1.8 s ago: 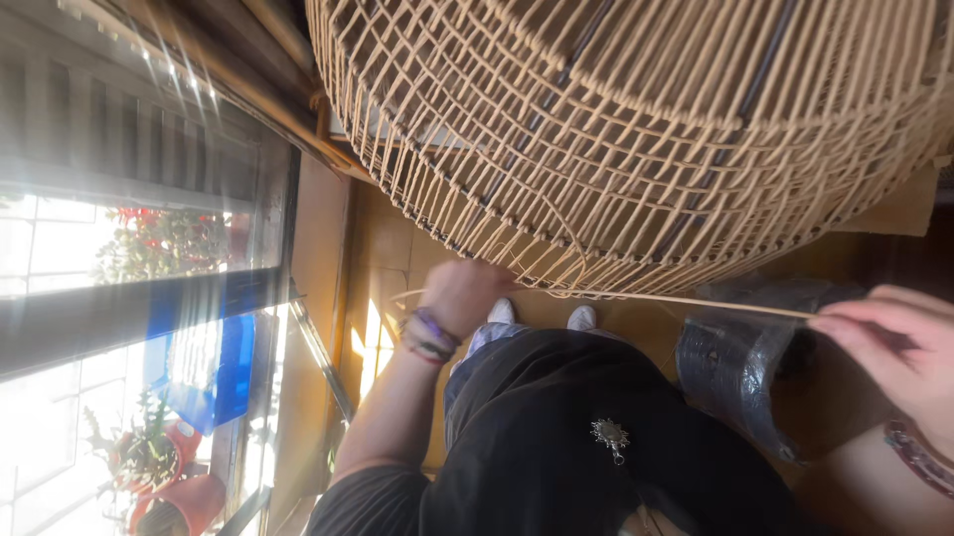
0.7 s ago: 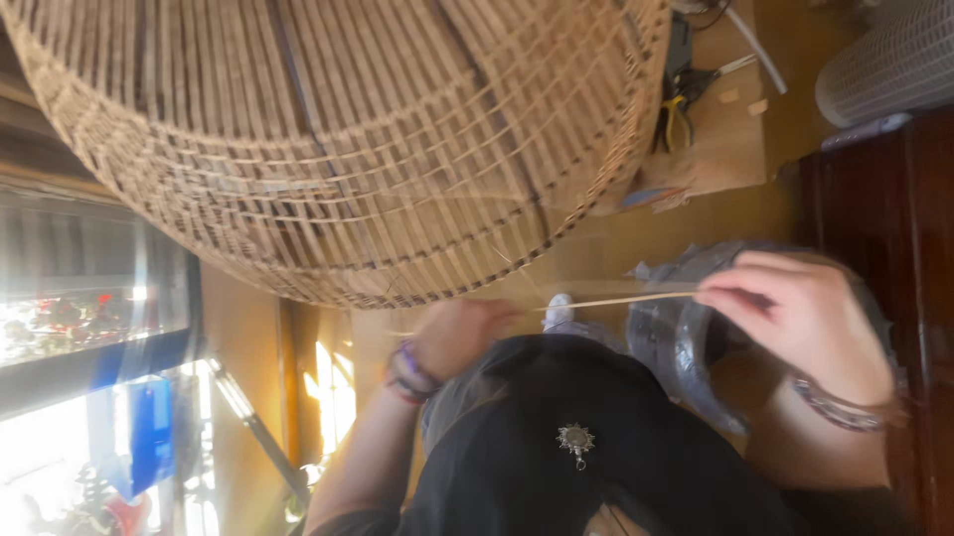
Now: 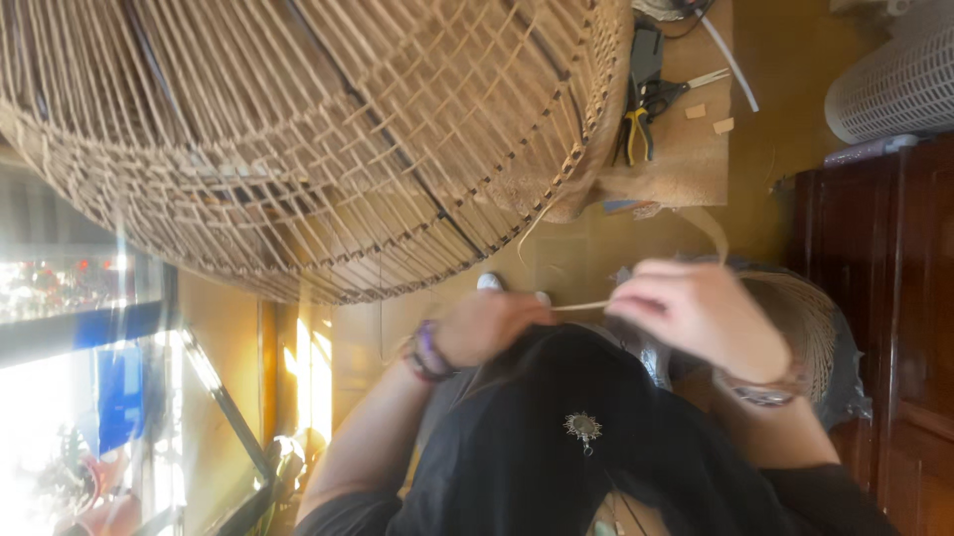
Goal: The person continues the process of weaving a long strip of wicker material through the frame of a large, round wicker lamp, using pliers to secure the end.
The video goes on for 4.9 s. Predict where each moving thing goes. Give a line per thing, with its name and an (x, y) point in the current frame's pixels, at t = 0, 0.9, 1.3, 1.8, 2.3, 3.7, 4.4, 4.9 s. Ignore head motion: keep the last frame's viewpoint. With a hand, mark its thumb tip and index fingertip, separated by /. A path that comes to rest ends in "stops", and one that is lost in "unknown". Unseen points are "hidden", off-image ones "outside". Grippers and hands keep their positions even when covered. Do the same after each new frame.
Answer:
long thin wicker strip: (581, 307) (656, 220) (666, 178) (678, 189) (662, 177) (299, 375) (120, 284) (138, 249)
yellow and black needle-nose pliers: (637, 128) (637, 128) (637, 128) (637, 128) (637, 128) (410, 338) (294, 291) (247, 312)
left hand: (538, 316)/(553, 324) (529, 277)/(520, 288) (541, 256)/(526, 270) (681, 221)/(655, 195) (637, 204)/(626, 190) (298, 370)/(305, 394) (128, 273)/(115, 281) (148, 244)/(128, 245)
right hand: (611, 311)/(616, 307) (744, 179)/(745, 185) (766, 123)/(763, 131) (699, 174)/(708, 178) (708, 148)/(711, 162) (432, 372)/(396, 360) (294, 335)/(280, 333) (220, 362)/(219, 332)

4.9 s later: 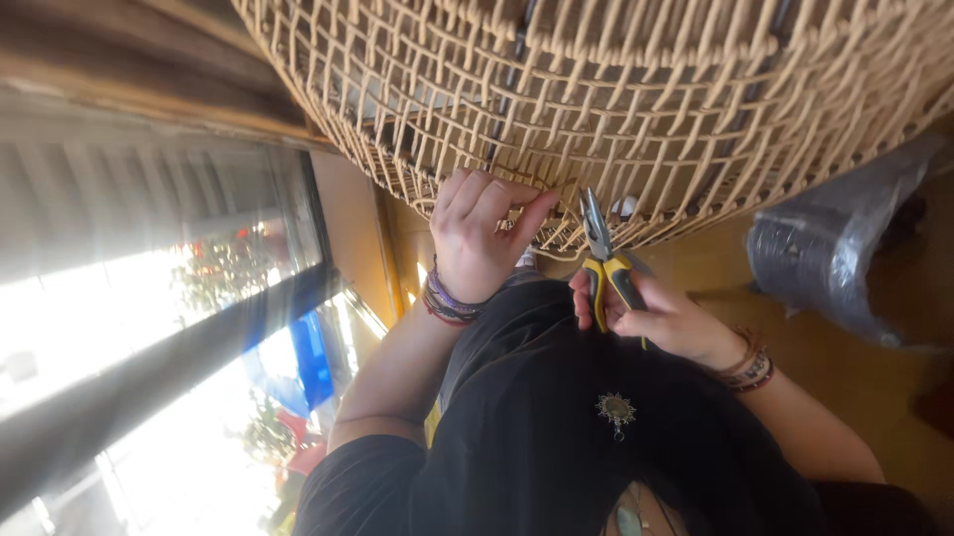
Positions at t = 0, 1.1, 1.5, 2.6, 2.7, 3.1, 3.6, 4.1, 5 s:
long thin wicker strip: (544, 203) (594, 203) (591, 199) (616, 175) (671, 192) (738, 217) (675, 206) (664, 200) (720, 206)
yellow and black needle-nose pliers: (605, 265) (659, 267) (655, 246) (715, 241) (793, 265) (812, 279) (806, 278) (765, 236) (890, 238)
left hand: (554, 194)/(533, 199) (598, 204)/(582, 217) (619, 216)/(583, 183) (652, 216)/(604, 194) (652, 217)/(601, 196) (731, 232)/(709, 232) (691, 210)/(674, 226) (704, 216)/(663, 210) (750, 200)/(728, 221)
right hand: (610, 327)/(580, 292) (653, 316)/(624, 304) (657, 289)/(646, 270) (711, 281)/(711, 254) (778, 297)/(793, 263) (788, 308)/(763, 281) (793, 303)/(755, 296) (744, 266)/(739, 256) (861, 278)/(834, 275)

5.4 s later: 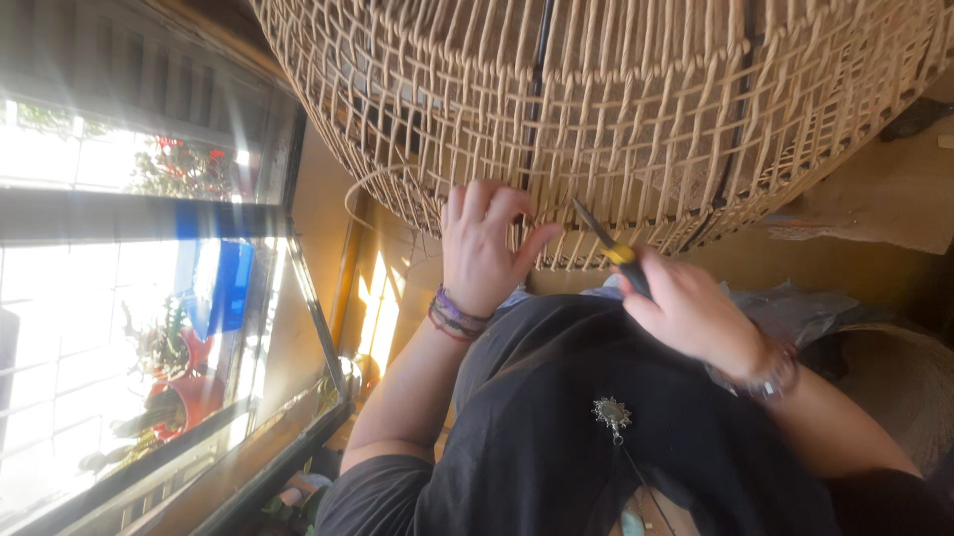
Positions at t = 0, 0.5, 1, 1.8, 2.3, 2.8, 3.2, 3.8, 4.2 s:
long thin wicker strip: (549, 205) (574, 208) (595, 205) (676, 230) (635, 199) (676, 201) (689, 206) (687, 198) (705, 194)
yellow and black needle-nose pliers: (619, 255) (654, 267) (639, 246) (725, 256) (665, 244) (744, 246) (734, 237) (710, 231) (762, 221)
left hand: (560, 227)/(527, 215) (589, 209)/(574, 222) (605, 216)/(569, 220) (665, 240)/(665, 217) (631, 208)/(609, 221) (596, 221)/(603, 233) (674, 207)/(665, 212) (679, 199)/(654, 211) (660, 228)/(657, 223)
right hand: (625, 294)/(626, 263) (673, 313)/(647, 301) (655, 287)/(642, 302) (747, 291)/(738, 263) (693, 286)/(666, 285) (776, 276)/(776, 248) (769, 282)/(742, 276) (744, 277)/(717, 278) (794, 263)/(795, 218)

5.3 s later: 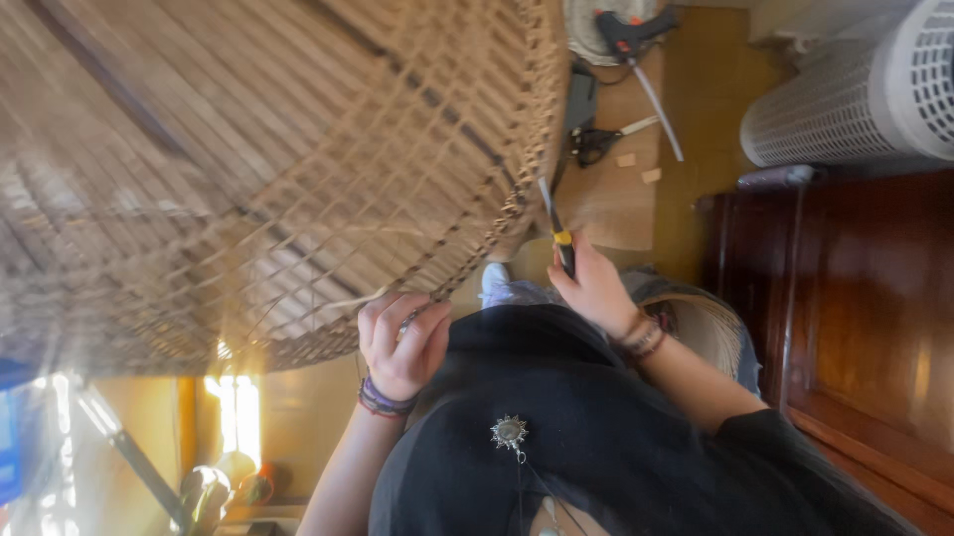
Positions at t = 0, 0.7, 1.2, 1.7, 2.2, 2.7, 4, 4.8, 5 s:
long thin wicker strip: hidden (363, 298) (321, 324) (360, 278) (359, 280) (356, 280) (403, 267) (422, 252) (367, 275)
yellow and black needle-nose pliers: (562, 238) (541, 227) (524, 217) stops
left hand: (447, 317)/(448, 308) (347, 335)/(347, 326) (292, 334)/(276, 342) (296, 329)/(279, 338) (291, 324)/(280, 337) (293, 320)/(282, 333) (285, 325)/(284, 330) (270, 334)/(275, 339) (270, 331)/(274, 338)
right hand: (554, 268)/(561, 248) (536, 210)/(538, 192) (322, 311)/(322, 299) (387, 307)/(396, 287) (368, 290)/(384, 271) (358, 308)/(374, 270) (459, 260)/(473, 266) (492, 239)/(505, 240) (392, 304)/(385, 266)

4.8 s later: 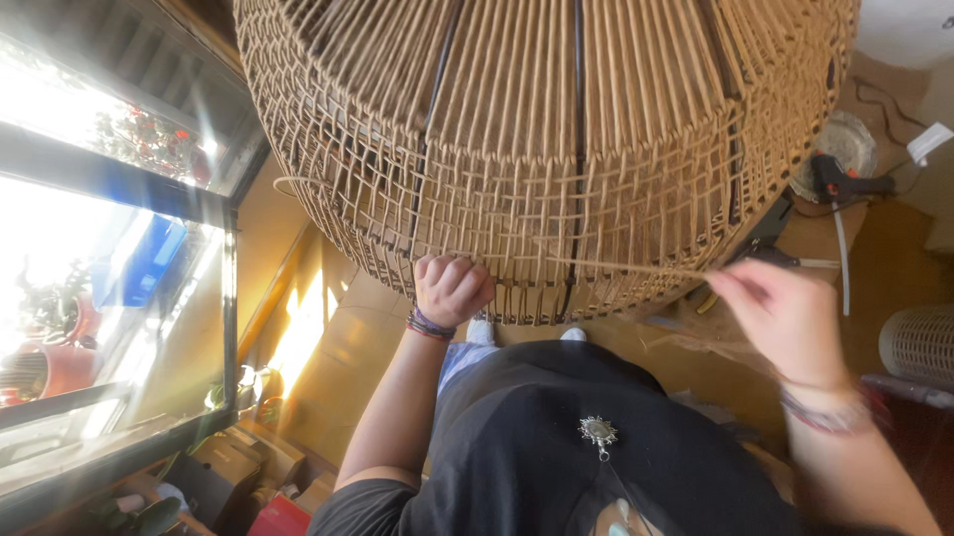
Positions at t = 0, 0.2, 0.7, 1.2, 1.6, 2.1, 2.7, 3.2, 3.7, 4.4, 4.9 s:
long thin wicker strip: (626, 266) (575, 262) (552, 261) (553, 261) (551, 260) (572, 260) (610, 268) (595, 269) (577, 264) (607, 266) (616, 276)
right hand: (713, 280)/(719, 287) (595, 291)/(599, 261) (552, 263)/(560, 270) (561, 269)/(578, 269) (555, 271)/(574, 274) (593, 269)/(612, 275) (672, 284)/(674, 295) (645, 289)/(643, 284) (597, 277)/(599, 263) (669, 278)/(671, 278) (683, 293)/(681, 295)

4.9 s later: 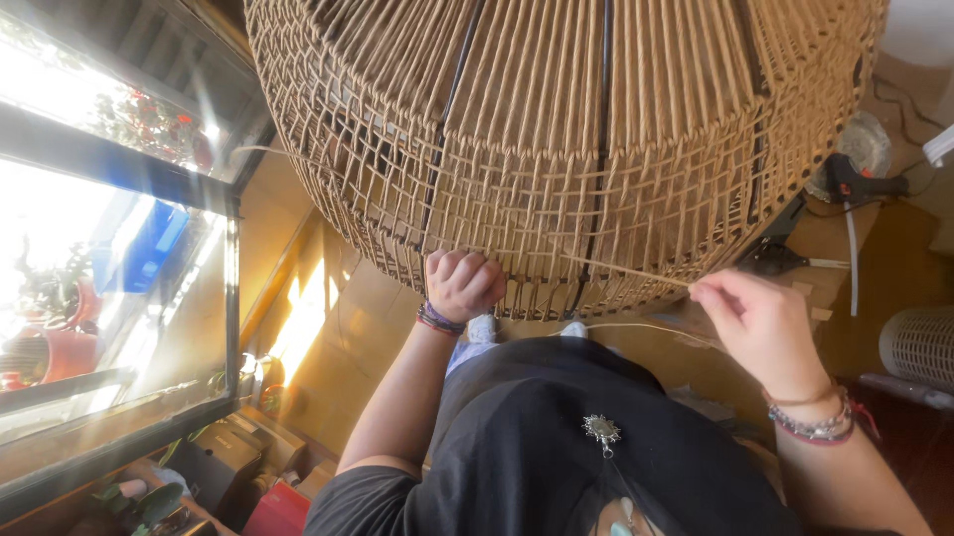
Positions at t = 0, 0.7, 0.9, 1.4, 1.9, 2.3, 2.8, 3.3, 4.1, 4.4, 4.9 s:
long thin wicker strip: (629, 271) (572, 256) (630, 265) (613, 256) (596, 260) (611, 262) (591, 258) (568, 257) (591, 259) (630, 270) (623, 261)
right hand: (698, 290)/(696, 292) (584, 264)/(594, 271) (702, 284)/(706, 292) (659, 264)/(669, 267) (616, 274)/(625, 251) (662, 273)/(668, 262) (604, 276)/(611, 260) (567, 261)/(582, 269) (593, 273)/(606, 251) (688, 290)/(713, 303) (679, 287)/(701, 300)

